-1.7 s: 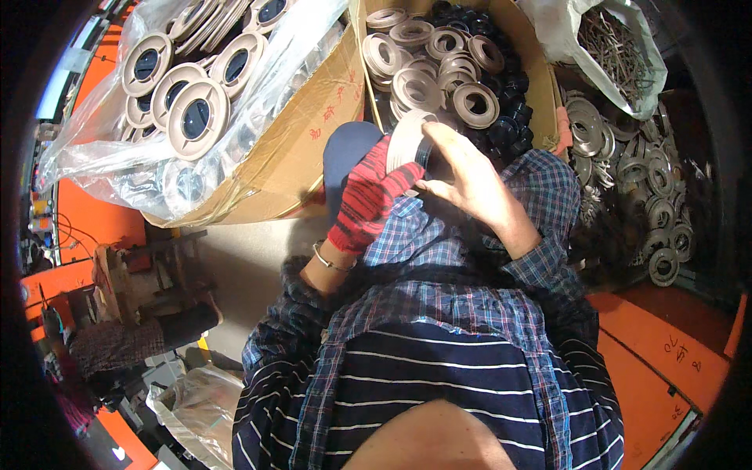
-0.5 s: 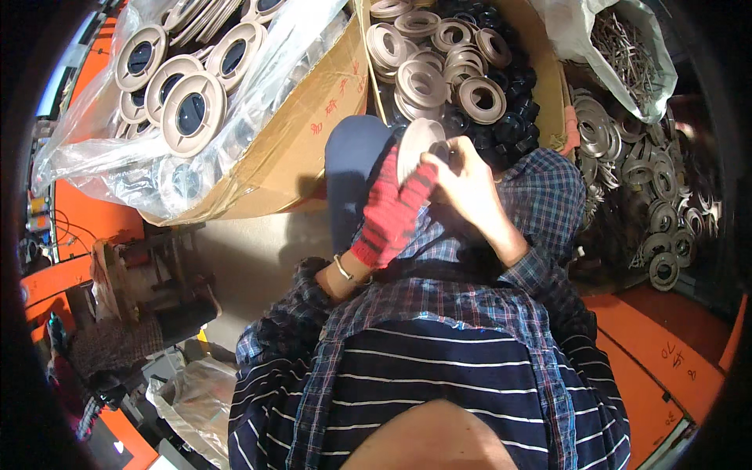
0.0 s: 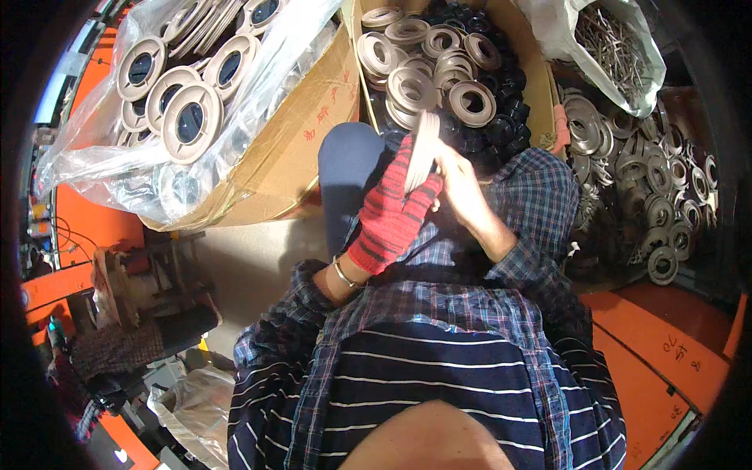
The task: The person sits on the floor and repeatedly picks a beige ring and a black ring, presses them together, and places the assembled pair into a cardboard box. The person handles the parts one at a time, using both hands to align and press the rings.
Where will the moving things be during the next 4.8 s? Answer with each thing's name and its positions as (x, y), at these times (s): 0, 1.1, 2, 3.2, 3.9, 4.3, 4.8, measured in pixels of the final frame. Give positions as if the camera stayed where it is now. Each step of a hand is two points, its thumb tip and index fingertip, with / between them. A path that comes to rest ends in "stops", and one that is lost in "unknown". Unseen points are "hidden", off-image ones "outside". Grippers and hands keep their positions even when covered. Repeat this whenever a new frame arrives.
beige ring: (422, 150) (201, 54) stops
beige ring: hidden (400, 141) (418, 156) (338, 130) hidden hidden hidden
beige ring: hidden (410, 89) (410, 89) (410, 89) (410, 142) (407, 156) (397, 180)
black ring insert: hidden hidden hidden hidden hidden (493, 119) (412, 177)
left hand: (426, 185)/(415, 151) (401, 147)/(400, 127) (427, 183)/(416, 143) (362, 198)/(343, 128) (402, 132)/(409, 121) (375, 146)/(392, 139) (416, 179)/(417, 148)
right hand: (432, 144)/(422, 156) (454, 122)/(461, 118) (428, 194)/(448, 138) (429, 135)/(419, 168) (429, 151)/(426, 139) (486, 138)/(493, 131) (415, 203)/(425, 175)

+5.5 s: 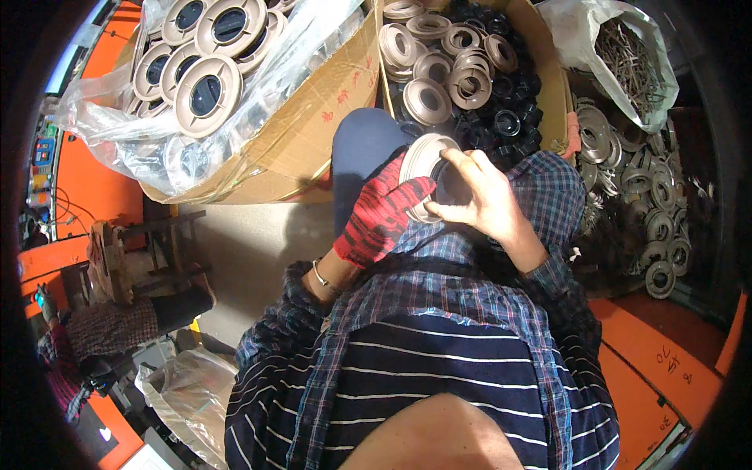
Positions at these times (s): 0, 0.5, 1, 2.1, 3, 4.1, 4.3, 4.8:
beige ring: (428, 174) (424, 142) (449, 175) hidden hidden hidden hidden hidden
black ring insert: (450, 181) (446, 151) hidden hidden hidden hidden hidden hidden
beige ring: (427, 101) (427, 101) (427, 101) (426, 130) (428, 157) (434, 172) (433, 179) (441, 144)
black ring insert: hidden hidden hidden hidden (446, 161) (455, 173) (453, 180) (465, 156)
left hand: (424, 203)/(428, 168) (428, 172)/(422, 145) (437, 216)/(456, 178) (427, 122)/(426, 102) (421, 169)/(423, 142) (432, 177)/(430, 157) (430, 183)/(434, 159) (443, 179)/(435, 151)
right hand: (436, 204)/(446, 149) (438, 164)/(458, 136) (471, 159)/(435, 168) (457, 120)/(452, 118) (452, 149)/(452, 132) (438, 187)/(455, 145) (440, 195)/(453, 152) (444, 168)/(464, 150)

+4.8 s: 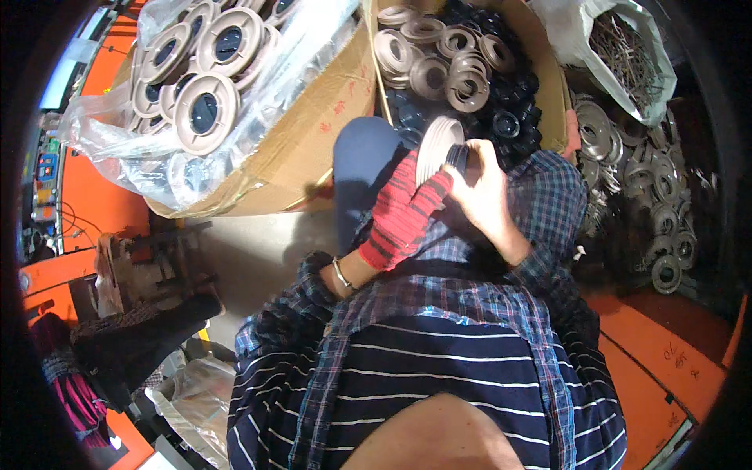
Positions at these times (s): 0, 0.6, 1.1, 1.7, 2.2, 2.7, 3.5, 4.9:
beige ring: (438, 150) (437, 163) (445, 211) (200, 33) (183, 31) (183, 31) (183, 31) hidden
black ring insert: (462, 161) (452, 173) (447, 203) (215, 20) (181, 34) (181, 34) (181, 34) hidden
clear plastic liner bag: (209, 123) (209, 123) (209, 123) (221, 84) (189, 106) (196, 107) (263, 91) (202, 91)
left hand: (441, 185)/(432, 157) (431, 203)/(427, 164) (399, 247)/(431, 219) (184, 167)/(169, 151) (194, 227)/(188, 210) (109, 226)/(102, 227) (68, 135)/(70, 139) (71, 146)/(67, 147)
right hand: (443, 174)/(462, 155) (466, 171)/(451, 164) (450, 197)/(436, 183) (211, 21)/outside (198, 101)/(187, 77) (178, 99)/(195, 92) (178, 128)/(180, 85) (248, 79)/(241, 71)

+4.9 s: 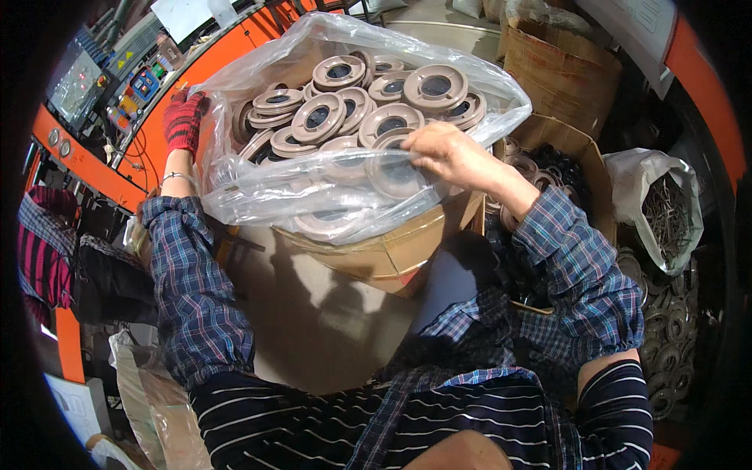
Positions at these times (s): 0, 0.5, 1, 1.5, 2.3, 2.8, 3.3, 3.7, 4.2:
clear plastic liner bag: (353, 141) (382, 158) (385, 146) (402, 151) (407, 174) stops
beige ring: hidden hidden hidden hidden hidden hidden (535, 228) (526, 300) (512, 298)
black ring insert: hidden hidden hidden hidden hidden (546, 254) (558, 284) (571, 327) (527, 297)
left hand: (202, 92)/(194, 88) (239, 127)/(218, 115) (403, 199)/(400, 149) (415, 98)/(410, 82) (466, 198)/(476, 159) (510, 318)/(525, 310) (510, 337)/(525, 327) (505, 277)/(515, 274) (517, 310)/(520, 283)
right hand: (415, 162)/(410, 152) (506, 244)/(506, 229) (500, 113)/(507, 116) (530, 103)/(525, 109) (519, 252)/(533, 240) (536, 258)/(547, 246) (506, 233)/(506, 228) (578, 319)/(559, 310) (521, 297)/(532, 272)

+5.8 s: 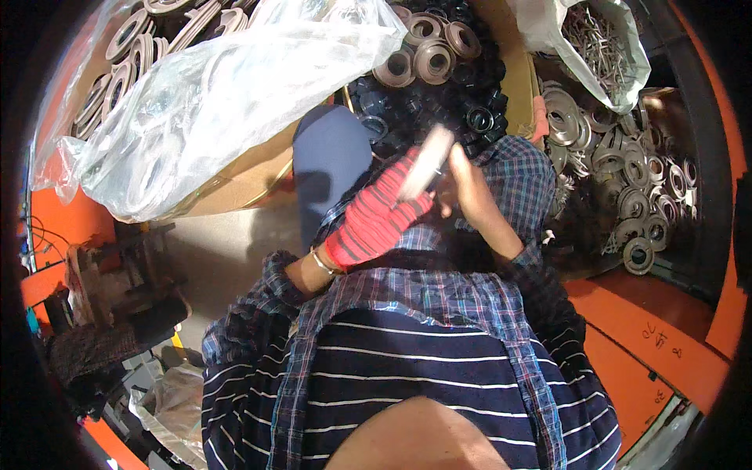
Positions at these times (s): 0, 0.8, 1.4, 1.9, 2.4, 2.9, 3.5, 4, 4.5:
beige ring: (427, 163) (118, 74) hidden hidden hidden hidden hidden hidden hidden
black ring insert: (441, 176) (147, 75) hidden hidden hidden hidden hidden hidden hidden
beige ring: (435, 61) (435, 61) (407, 141) (384, 141) (413, 137) (426, 145) (430, 165) (402, 171) (403, 163)
black ring insert: hidden hidden hidden (456, 94) (438, 150) hidden hidden (423, 173) (424, 166)
left hand: (421, 203)/(415, 159) (178, 94)/(150, 54) (404, 121)/(405, 108) (383, 142)/(382, 118) (426, 186)/(409, 140) (430, 191)/(420, 145) (422, 207)/(428, 162) (393, 186)/(398, 157) (406, 186)/(399, 161)
right hand: (442, 159)/(434, 158) (425, 69)/(423, 85) (437, 114)/(441, 106) (452, 117)/(458, 82) (429, 142)/(426, 134) (441, 147)/(426, 133) (447, 156)/(414, 168) (406, 185)/(425, 140) (402, 165)/(424, 152)

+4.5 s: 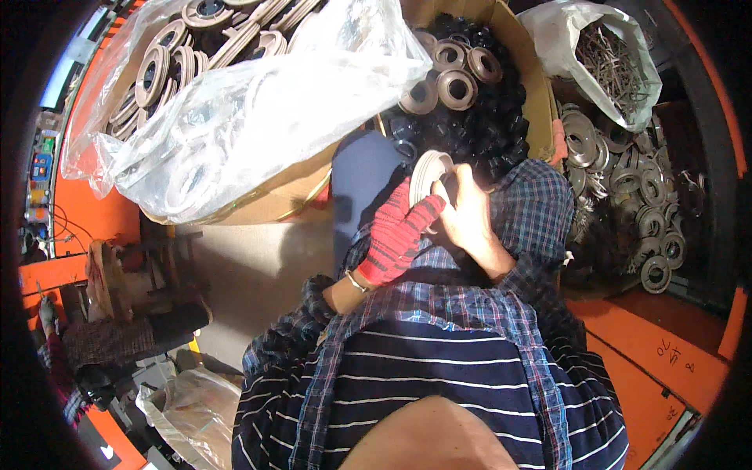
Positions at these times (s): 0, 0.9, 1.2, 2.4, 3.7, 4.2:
beige ring: (430, 186) (427, 170) (209, 8) hidden hidden hidden
beige ring: (456, 89) (456, 89) (456, 89) (442, 162) (442, 173) (372, 151)
black ring insert: hidden hidden (457, 136) (479, 181) (460, 184) hidden
left hand: (433, 207)/(427, 183) (401, 218)/(408, 178) (273, 64)/(205, 17) (427, 184)/(441, 161) (449, 211)/(438, 173) (359, 187)/(345, 132)
right hand: (430, 187)/(450, 176) (474, 155)/(440, 180) (450, 148)/(463, 129) (467, 176)/(463, 170) (448, 202)/(458, 164) (444, 161)/(432, 176)

